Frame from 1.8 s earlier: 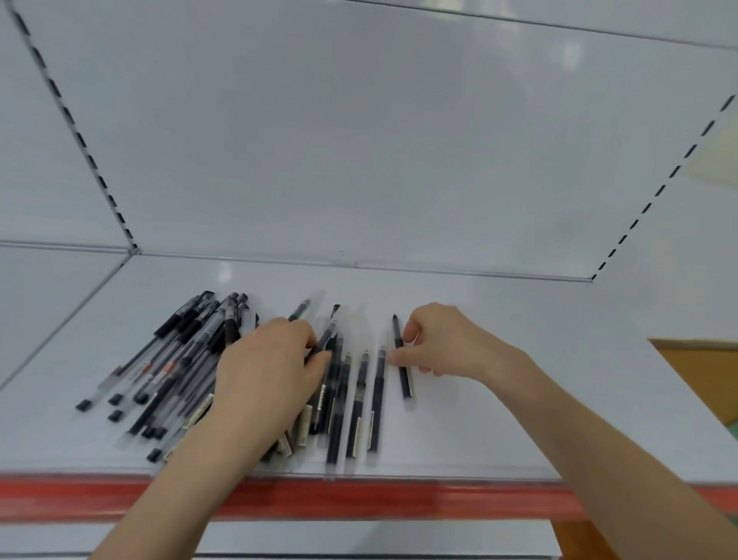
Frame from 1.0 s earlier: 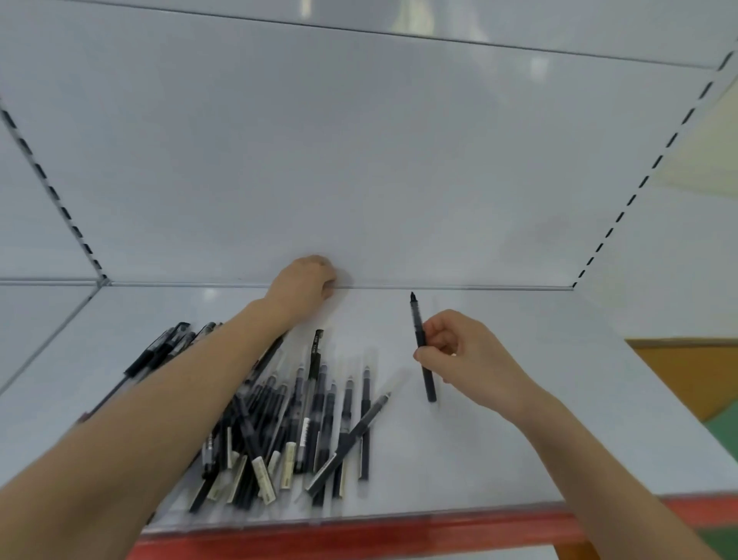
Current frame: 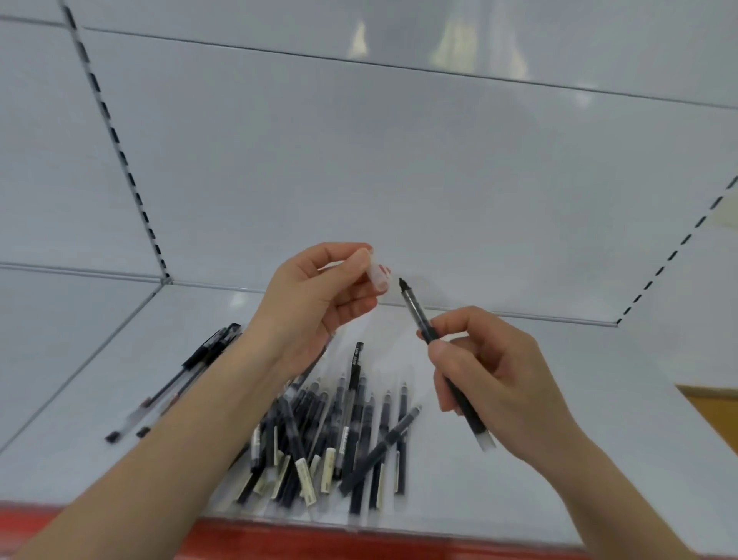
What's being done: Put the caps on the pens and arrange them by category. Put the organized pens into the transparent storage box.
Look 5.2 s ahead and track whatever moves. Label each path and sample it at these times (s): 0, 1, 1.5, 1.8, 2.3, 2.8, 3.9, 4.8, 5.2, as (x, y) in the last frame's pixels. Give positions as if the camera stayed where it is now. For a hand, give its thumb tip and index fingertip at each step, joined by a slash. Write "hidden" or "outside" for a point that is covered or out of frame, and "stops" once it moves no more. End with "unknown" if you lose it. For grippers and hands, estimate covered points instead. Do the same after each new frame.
black rollerball pen: (445, 365) (432, 393) (413, 404) (419, 376) (426, 384) (432, 376) outside hidden outside
clear pen cap: (376, 272) (388, 306) (380, 369) (390, 347) (399, 353) (402, 337) outside hidden hidden
bunch of black rollerball pens with clear caps: (302, 436) (302, 436) (303, 432) (303, 429) (304, 425) (307, 385) hidden hidden hidden
left hand: (367, 250)/(376, 251) (387, 314)/(393, 285) (364, 405)/(317, 379) (348, 391)/(314, 353) (345, 396)/(321, 373) (327, 366)/(312, 356) unknown
right hand: (432, 346)/(422, 352) (407, 355)/(405, 377) (382, 401)/(423, 426) (398, 383)/(427, 392) (401, 385)/(437, 401) (402, 373)/(435, 390) outside unknown

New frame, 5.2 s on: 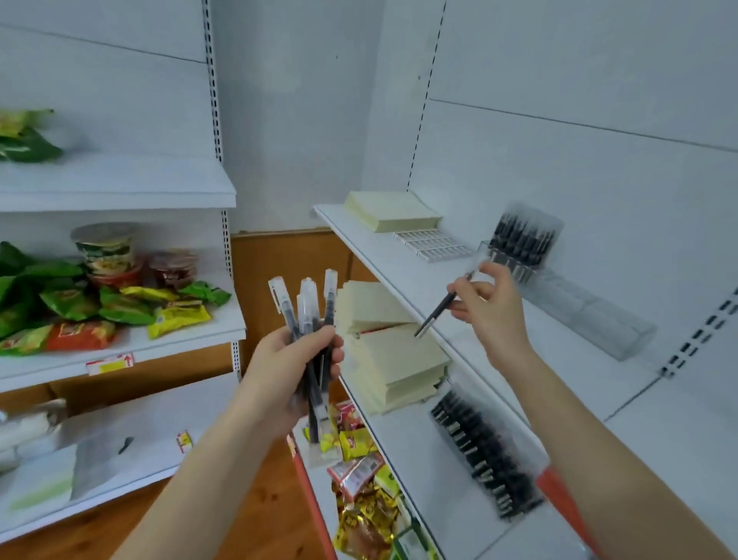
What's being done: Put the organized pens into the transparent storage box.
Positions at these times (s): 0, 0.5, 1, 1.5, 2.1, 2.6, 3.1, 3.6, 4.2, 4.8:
black rollerball pen: (446, 301) (571, 246) (555, 247) hidden hidden hidden hidden hidden hidden hidden
bunch of black rollerball pens with clear caps: (314, 352) (421, 268) (457, 244) (481, 243) (463, 243) (468, 246) (464, 246) (469, 242) (476, 245) (475, 252)
black rollerball pen: hidden hidden hidden (503, 235) (554, 236) (531, 231) hidden hidden hidden hidden
black rollerball pen: hidden hidden hidden hidden hidden (483, 245) (562, 224) (538, 256) (526, 236) hidden
black rollerball pen: hidden hidden hidden hidden hidden hidden hidden (473, 251) (591, 234) (568, 248)
left hand: (335, 326)/(340, 327) (440, 250)/(442, 251) (471, 229)/(476, 229) (496, 234)/(504, 234) (482, 236)/(485, 238) (485, 237)/(489, 237) (486, 234)/(484, 239) (484, 239)/(488, 233) (491, 240)/(499, 244) (490, 247)/(493, 253)
right hand: (458, 278)/(472, 265) (608, 228)/(611, 226) (571, 229)/(573, 228) (529, 212)/(525, 219) (574, 217)/(578, 216) (537, 227)/(528, 237) (591, 202)/(594, 203) (544, 246)/(549, 246) (625, 210)/(620, 216) (587, 224)/(585, 233)

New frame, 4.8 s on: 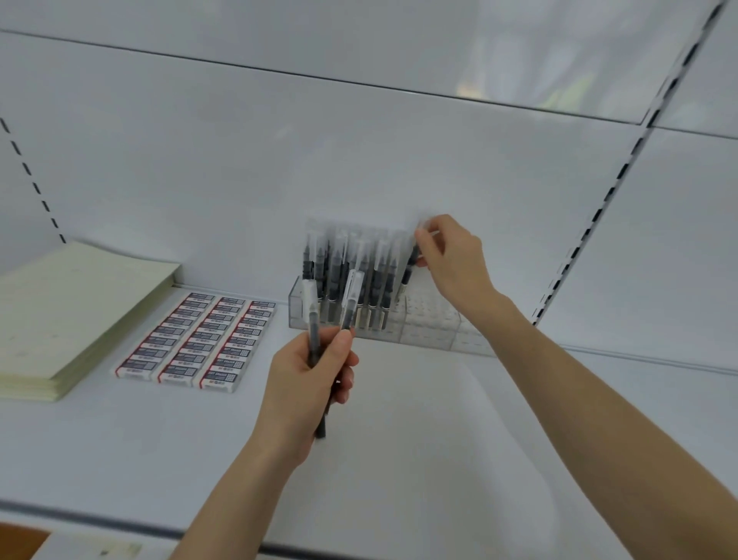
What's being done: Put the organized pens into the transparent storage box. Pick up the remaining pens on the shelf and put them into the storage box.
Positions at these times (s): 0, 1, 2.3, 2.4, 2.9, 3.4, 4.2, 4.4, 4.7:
black rollerball pen: (346, 326) (419, 262) hidden hidden hidden hidden hidden hidden hidden
black rollerball pen: (315, 356) (319, 325) (378, 332) (381, 335) (413, 282) (400, 281) (401, 296) hidden hidden
left hand: (346, 332)/(355, 337) (327, 318)/(330, 341) (375, 334)/(377, 334) (376, 339)/(382, 337) (370, 419)/(361, 377) (364, 426)/(348, 423) (369, 422)/(350, 397) outside/(559, 533) outside
right hand: (420, 228)/(418, 237) (434, 226)/(434, 227) (388, 302)/(386, 305) (386, 310)/(387, 310) (424, 235)/(437, 235) (421, 224)/(432, 224) (643, 468)/(649, 438) outside outside

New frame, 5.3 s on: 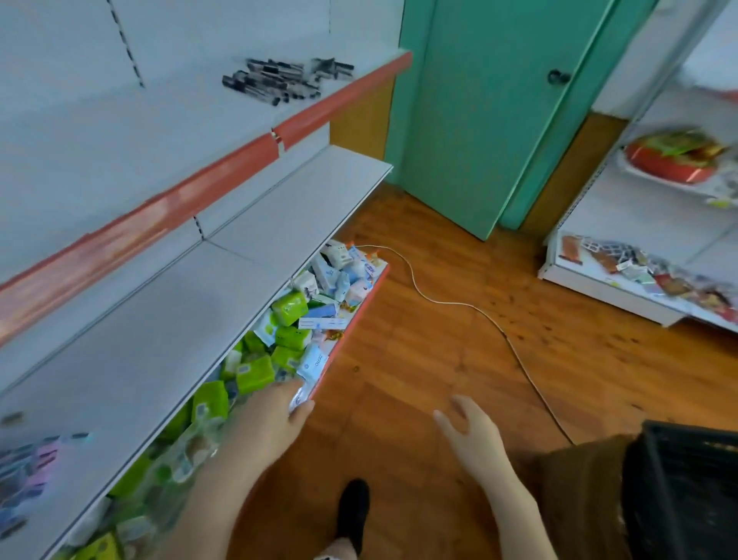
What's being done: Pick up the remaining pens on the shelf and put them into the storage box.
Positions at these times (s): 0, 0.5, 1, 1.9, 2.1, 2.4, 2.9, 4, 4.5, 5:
black rollerball pen: hidden hidden (326, 61) (326, 61) (319, 65) (314, 68) (311, 58) (307, 39) (298, 82) (218, 253)
bunch of gel pens with black grips: (268, 83) (268, 83) (268, 83) (268, 83) (272, 86) (278, 87) (279, 80) (320, 48) (321, 97) (344, 378)
left hand: (312, 394)/(304, 369) (372, 276)/(361, 268) (392, 190)/(379, 187) (292, 64)/(266, 65) (290, 70)/(256, 87) (287, 75)/(263, 78) (286, 79)/(275, 69) (326, 35)/(319, 34) (327, 80)/(319, 78) (321, 341)/(304, 350)
right hand: (434, 408)/(450, 387) (458, 286)/(465, 284) (442, 181)/(440, 179) (342, 50)/(340, 52) (319, 54)/(310, 54) (314, 62)/(307, 66) (314, 51)/(311, 58) (304, 21)/(301, 24) (284, 41)/(280, 51) (182, 223)/(178, 192)

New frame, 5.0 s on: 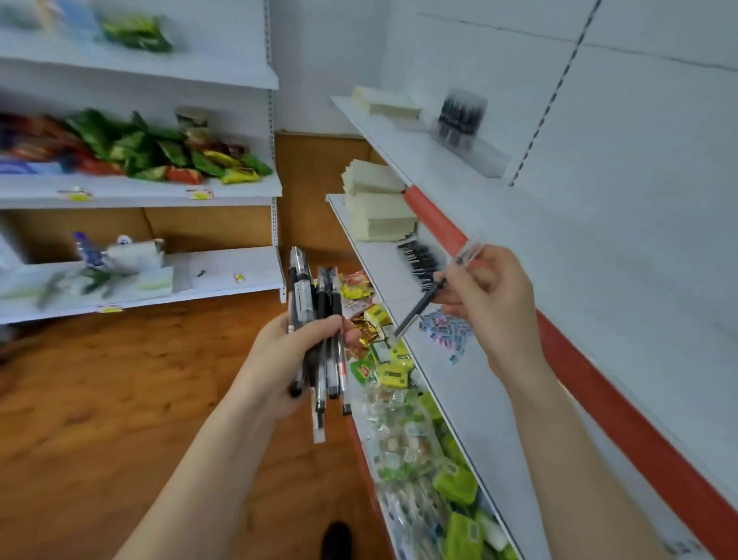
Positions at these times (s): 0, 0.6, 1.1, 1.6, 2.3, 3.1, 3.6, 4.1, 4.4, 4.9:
black rollerball pen: (434, 292) (310, 150) (340, 115) (455, 101) (481, 105) (463, 97) (452, 91) stops
bunch of gel pens with black grips: (317, 337) (239, 182) (280, 123) (380, 114) (424, 110) (434, 113) stops
gel pen with black grip: hidden hidden hidden hidden hidden (415, 72) (476, 87) (470, 102) (440, 66) (440, 66)
gel pen with black grip: hidden hidden hidden hidden hidden hidden hidden hidden (432, 98) (492, 100)
left hand: (342, 320)/(347, 316) (251, 162)/(254, 165) (287, 109)/(290, 111) (386, 106)/(388, 105) (430, 105)/(432, 102) (437, 107)/(445, 106) (443, 112)/(446, 111) stops
right hand: (446, 263)/(459, 254) (318, 130)/(320, 127) (350, 101)/(352, 100) (470, 92)/(466, 88) (492, 94)/(493, 93) (444, 91)/(444, 92) (512, 95)/(514, 98) (499, 116)/(501, 121) (460, 95)/(458, 102) (514, 100)/(514, 101)

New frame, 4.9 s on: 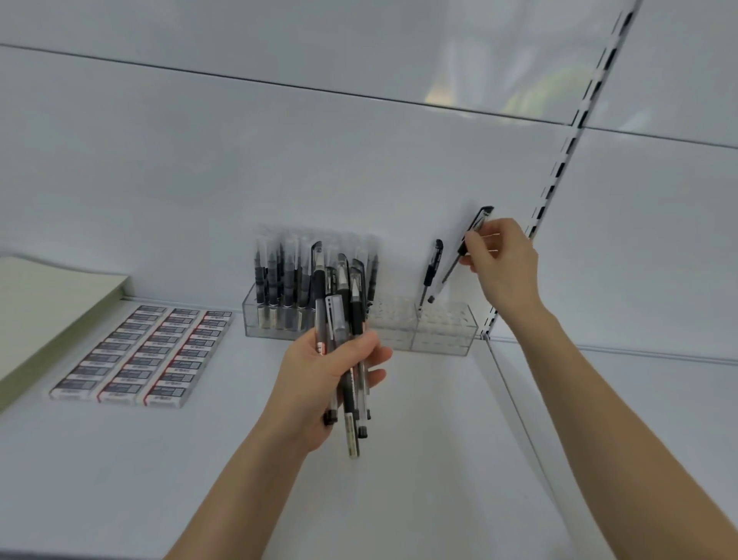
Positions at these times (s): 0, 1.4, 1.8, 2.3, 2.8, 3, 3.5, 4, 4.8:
bunch of gel pens with black grips: (343, 341) (358, 340) (355, 342) (370, 344) (361, 348) (356, 346) (369, 349) (330, 346) (350, 341)
gel pen with black grip: (460, 254) (442, 279) stops
gel pen with black grip: hidden (495, 250) (456, 287) (463, 285) stops
gel pen with black grip: hidden (383, 330) (390, 337) (435, 320) (484, 263) (467, 287) (475, 264) stops
gel pen with black grip: hidden hidden (369, 319) (393, 332) (391, 331) (390, 336) (424, 332) (433, 276) (433, 286)
gel pen with black grip: hidden hidden hidden hidden hidden hidden (386, 334) (358, 335) (450, 299)
left hand: (375, 335)/(375, 328) (391, 336)/(388, 330) (389, 334)/(389, 328) (405, 334)/(404, 330) (395, 342)/(394, 338) (389, 341)/(389, 340) (402, 333)/(400, 332) (361, 336)/(360, 341) (388, 338)/(380, 346)
right hand: (470, 231)/(474, 232) (515, 222)/(521, 222) (456, 268)/(462, 267) (456, 274)/(451, 285) (495, 236)/(495, 240) (464, 268)/(470, 270) (443, 284)/(443, 287) (438, 253)/(439, 257) (475, 262)/(468, 268)

